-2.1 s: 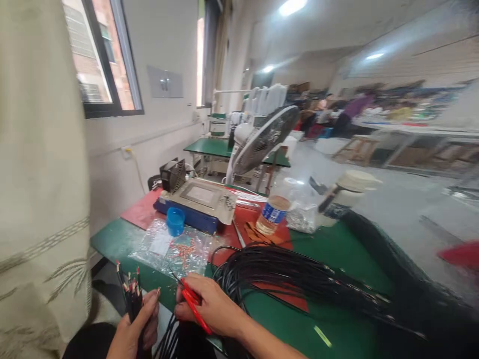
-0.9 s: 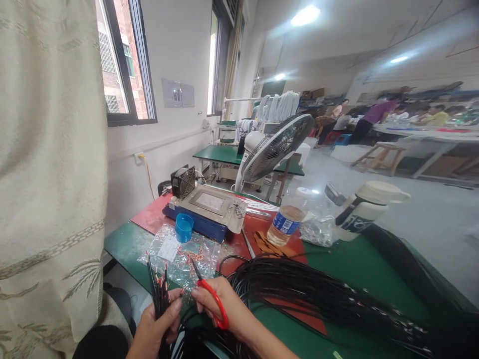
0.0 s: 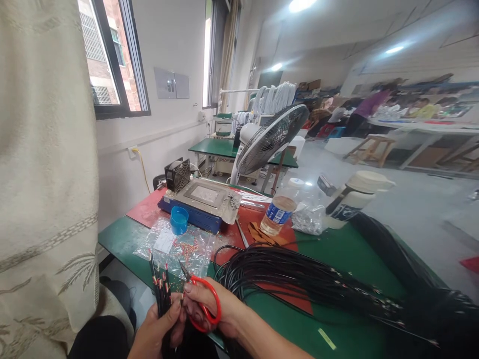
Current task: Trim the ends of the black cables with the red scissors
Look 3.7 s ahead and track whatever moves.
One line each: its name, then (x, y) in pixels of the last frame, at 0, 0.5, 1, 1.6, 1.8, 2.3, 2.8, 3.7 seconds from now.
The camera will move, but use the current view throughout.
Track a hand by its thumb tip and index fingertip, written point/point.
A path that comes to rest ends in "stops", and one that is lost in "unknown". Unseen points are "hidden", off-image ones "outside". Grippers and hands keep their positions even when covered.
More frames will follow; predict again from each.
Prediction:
red-handled scissors: (199, 288) (198, 289) (198, 288) (197, 287) (196, 287) (195, 287) (195, 287) (199, 303)
small bundle of black cables: (163, 298) (162, 298) (161, 296) (157, 297) (155, 297) (157, 299) (157, 300) (151, 301)
left hand: (180, 298)/(181, 317) (180, 297)/(180, 313) (179, 298)/(181, 311) (176, 295)/(177, 307) (175, 295)/(176, 302) (178, 300)/(179, 311) (178, 301)/(181, 301) (173, 298)/(172, 292)
right hand: (185, 283)/(188, 313) (187, 285)/(187, 313) (186, 283)/(187, 311) (183, 291)/(188, 305) (180, 298)/(187, 305) (182, 289)/(187, 306) (182, 292)/(187, 304) (178, 303)/(185, 304)

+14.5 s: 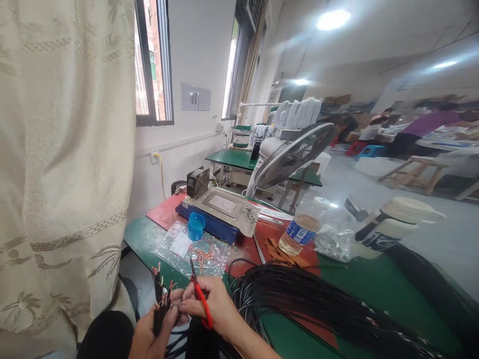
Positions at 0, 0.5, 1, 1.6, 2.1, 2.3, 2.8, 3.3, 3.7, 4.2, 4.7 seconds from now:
red-handled scissors: (200, 294) (200, 293) (203, 298) (210, 282) (209, 280) (207, 282) stops
small bundle of black cables: (161, 307) (154, 299) (159, 280) (167, 272) (172, 286) (171, 285) (174, 287) (172, 288) stops
left hand: (178, 309)/(179, 302) (177, 290)/(177, 297) (181, 274)/(178, 274) (189, 270)/(186, 271) (192, 285)/(191, 285) (192, 285)/(192, 291) (192, 287)/(190, 300) (190, 288)/(188, 297) (189, 288)/(187, 288) (188, 287)/(185, 284) (187, 284)/(185, 284)
right hand: (181, 309)/(184, 307) (183, 297)/(190, 296) (189, 297)/(210, 305) (195, 282)/(211, 295) (193, 282)/(199, 298) (193, 286)/(197, 299) (196, 277)/(197, 297) (196, 278)/(197, 301) (196, 275)/(200, 303) (195, 275)/(198, 300) (189, 286)/(196, 300)

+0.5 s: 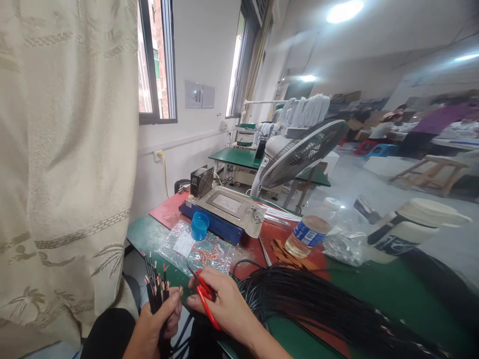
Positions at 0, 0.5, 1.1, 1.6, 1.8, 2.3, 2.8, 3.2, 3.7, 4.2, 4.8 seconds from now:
red-handled scissors: (204, 295) (207, 300) (215, 283) stops
small bundle of black cables: (157, 299) (162, 280) (170, 272) (175, 286) (174, 285) (177, 288) (175, 289) stops
left hand: (181, 291)/(180, 298) (185, 274)/(181, 274) (192, 271)/(190, 271) (196, 287)/(194, 285) (195, 286)/(195, 291) (195, 289)/(193, 301) (194, 289)/(192, 298) (192, 289)/(191, 289) (191, 288)/(189, 284) (190, 285)/(188, 285) (192, 287)/(191, 290)
right hand: (187, 299)/(194, 297) (193, 299)/(214, 307) (198, 282)/(215, 297) (197, 283)/(202, 299) (197, 287)/(201, 301) (200, 278)/(201, 299) (200, 279)/(200, 303) (200, 276)/(204, 305) (199, 276)/(202, 302) (193, 287)/(200, 302) (198, 278)/(200, 296)

